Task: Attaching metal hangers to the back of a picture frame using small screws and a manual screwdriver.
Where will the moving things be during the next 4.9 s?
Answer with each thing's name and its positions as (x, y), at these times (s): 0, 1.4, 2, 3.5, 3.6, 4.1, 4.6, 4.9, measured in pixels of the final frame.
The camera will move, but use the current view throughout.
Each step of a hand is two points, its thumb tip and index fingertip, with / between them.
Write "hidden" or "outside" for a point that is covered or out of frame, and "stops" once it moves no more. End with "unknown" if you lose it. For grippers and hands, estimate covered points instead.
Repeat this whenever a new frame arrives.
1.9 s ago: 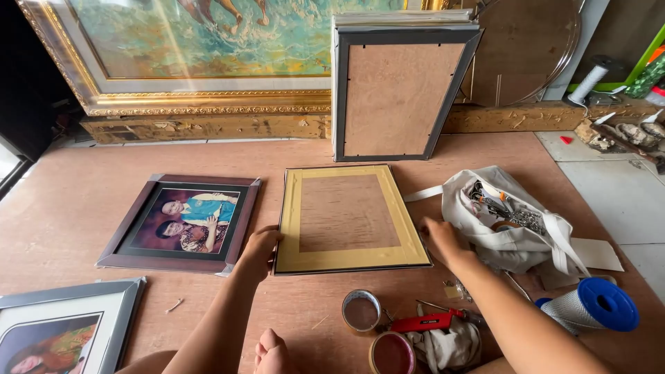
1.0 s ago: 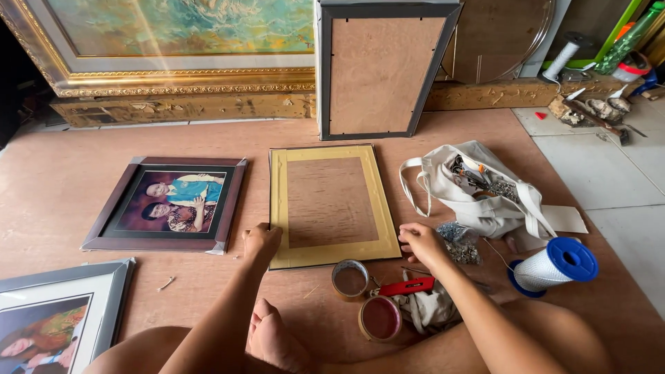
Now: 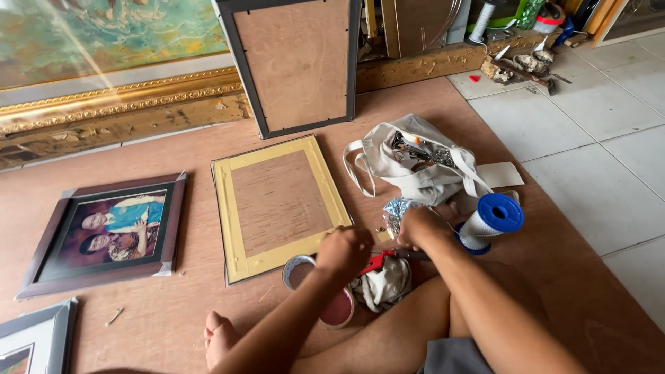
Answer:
small metal ring hanger: hidden hidden hidden (302, 243) (290, 238) (292, 225) stops
left hand: (370, 247)/(374, 247) (392, 239)/(394, 225) (404, 214)/(405, 209) (297, 246)/(301, 237) (283, 248)/(286, 235) (295, 227)/(296, 223) stops
right hand: (405, 241)/(404, 242) (414, 224)/(405, 216) (416, 223)/(414, 218) (308, 234)/(304, 233) (299, 242)/(296, 241) (287, 222)/(288, 230) stops

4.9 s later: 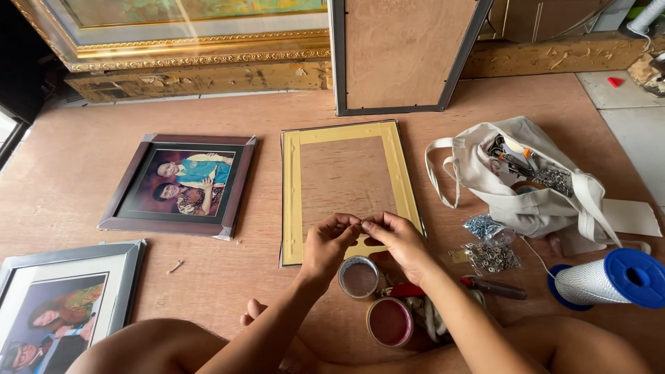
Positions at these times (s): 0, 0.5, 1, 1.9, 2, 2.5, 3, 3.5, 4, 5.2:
left hand: (366, 226)/(364, 224) (361, 229)/(360, 225) (361, 227)/(362, 223) (357, 229)/(359, 228) (358, 229)/(359, 228) (355, 231)/(357, 230) (359, 237)/(357, 238) (361, 238)/(356, 241) (360, 237)/(360, 230) (359, 230)/(361, 227)
right hand: (360, 223)/(360, 226) (361, 226)/(359, 234) (362, 223)/(359, 236) (354, 230)/(355, 234) (354, 231)/(354, 233) (358, 233)/(362, 239) (361, 228)/(361, 238) (357, 231)/(358, 236) (366, 231)/(363, 233) (363, 228)/(364, 234)

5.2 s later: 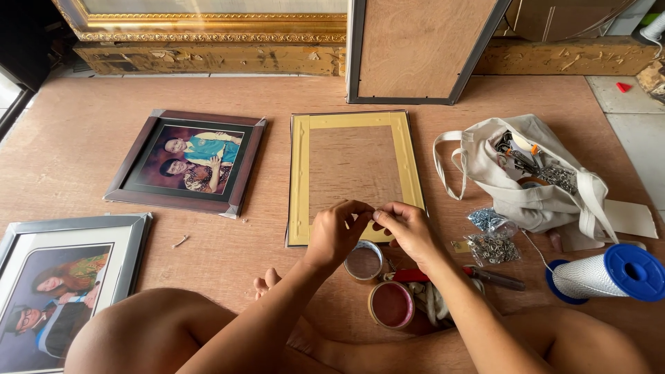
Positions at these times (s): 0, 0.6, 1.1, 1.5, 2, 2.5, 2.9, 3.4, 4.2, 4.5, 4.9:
small metal ring hanger: (373, 213) (368, 213) (366, 211) (351, 209) (369, 218) (363, 213) (362, 213) (368, 218) stops
small metal ring hanger: hidden hidden hidden hidden hidden hidden hidden (414, 207) (373, 213) stops
left hand: (369, 215)/(371, 211) (363, 213)/(365, 214) (360, 212)/(363, 213) (347, 212)/(350, 211) (369, 223)/(369, 217) (362, 218)/(364, 213) (359, 213)/(362, 212) (366, 221)/(369, 219) (371, 212)/(370, 213) (371, 217)/(373, 214) (368, 218)/(370, 217)
right hand: (373, 212)/(373, 219) (369, 220)/(366, 219) (376, 214)/(373, 213) (402, 211)/(400, 203) (457, 248)/(453, 240) (445, 238)/(448, 233) (460, 238)/(459, 232) (411, 208)/(414, 204) (373, 213)/(373, 212) (377, 212)/(378, 213) (372, 216)/(374, 214)

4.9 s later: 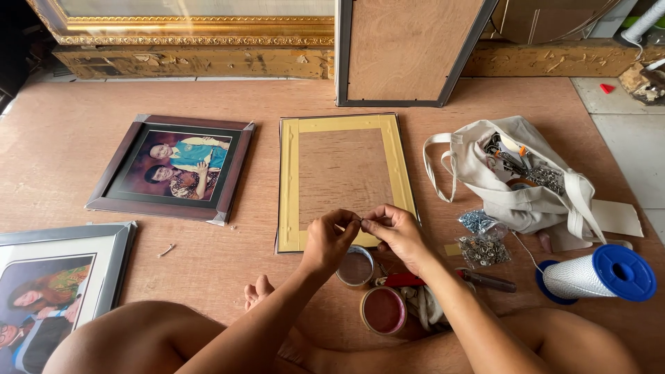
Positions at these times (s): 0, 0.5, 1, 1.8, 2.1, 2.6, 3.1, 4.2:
small metal ring hanger: (359, 220) (358, 219) (357, 221) (345, 214) (353, 223) (348, 218) (342, 213) (358, 214)
left hand: (357, 223)/(360, 222) (359, 224)/(362, 224) (355, 224)/(355, 225) (350, 225)/(352, 224) (352, 227)/(354, 226) (345, 223)/(346, 225) (345, 224)/(346, 220) (353, 218)/(356, 210)
right hand: (361, 221)/(364, 219) (364, 224)/(364, 218) (355, 221)/(355, 224) (353, 227)/(354, 229) (354, 227)/(353, 225) (350, 224)/(353, 221) (375, 218)/(372, 208) (360, 217)/(364, 209)

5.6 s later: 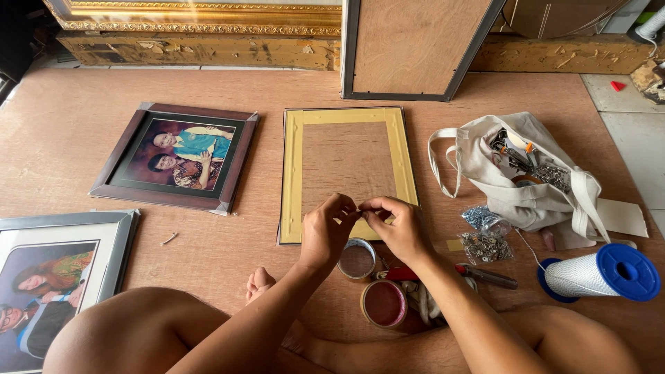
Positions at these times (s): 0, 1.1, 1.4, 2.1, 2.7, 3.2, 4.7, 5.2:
small metal ring hanger: (359, 211) (361, 207) (365, 208) (366, 210) (345, 205) stops
small metal ring hanger: (372, 222) (372, 222) (372, 222) (372, 222) (372, 222) (371, 221) (363, 213) (326, 190)
left hand: (359, 215)/(355, 211) (360, 211)/(357, 209) (364, 215)/(361, 209) (363, 209)/(362, 211) (346, 213)/(345, 214) (346, 216)/(346, 216) (358, 213)/(359, 217) (322, 196)/(324, 197)
right hand: (363, 213)/(360, 208) (365, 211)/(368, 196) (369, 208)/(372, 200) (373, 209)/(386, 209) (382, 213)/(382, 212) (375, 219)/(375, 222) (364, 212)/(356, 217) (347, 205)/(343, 202)

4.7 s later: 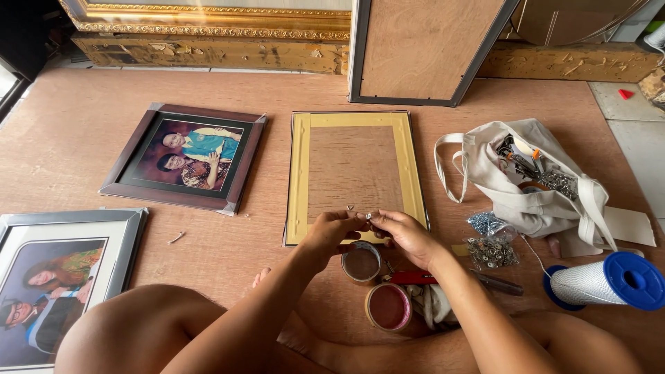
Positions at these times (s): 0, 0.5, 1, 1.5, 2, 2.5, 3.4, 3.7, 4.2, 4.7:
small metal ring hanger: (350, 207) (347, 208) (353, 208) (359, 207) (381, 218) (378, 221) (374, 221) stops
small metal ring hanger: (369, 216) (331, 193) (335, 194) (345, 204) (370, 217) (374, 218) (372, 220) stops
left hand: (365, 216)/(365, 220) (329, 198)/(331, 200) (334, 197)/(335, 200) (342, 206)/(344, 209) (365, 218)/(366, 221) (371, 219)/(371, 221) (370, 221)/(369, 223) stops
right hand: (370, 215)/(362, 220) (353, 208)/(349, 205) (338, 208)/(336, 209) (362, 216)/(359, 207) (385, 219)/(384, 213) (378, 220)/(378, 217) (374, 220)/(374, 218) stops

